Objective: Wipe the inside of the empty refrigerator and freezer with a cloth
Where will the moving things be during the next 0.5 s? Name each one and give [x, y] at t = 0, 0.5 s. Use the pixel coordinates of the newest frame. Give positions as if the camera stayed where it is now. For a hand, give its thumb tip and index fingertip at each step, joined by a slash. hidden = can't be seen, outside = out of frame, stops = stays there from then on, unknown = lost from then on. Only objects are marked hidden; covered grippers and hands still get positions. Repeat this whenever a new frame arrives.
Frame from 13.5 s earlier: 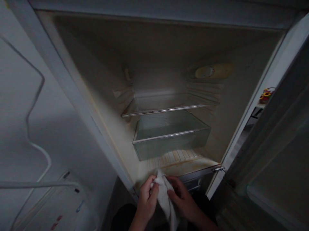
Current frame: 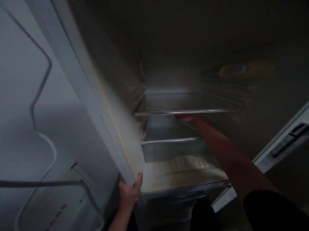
left hand: [141, 173]/[135, 170] [159, 212]/[157, 201]

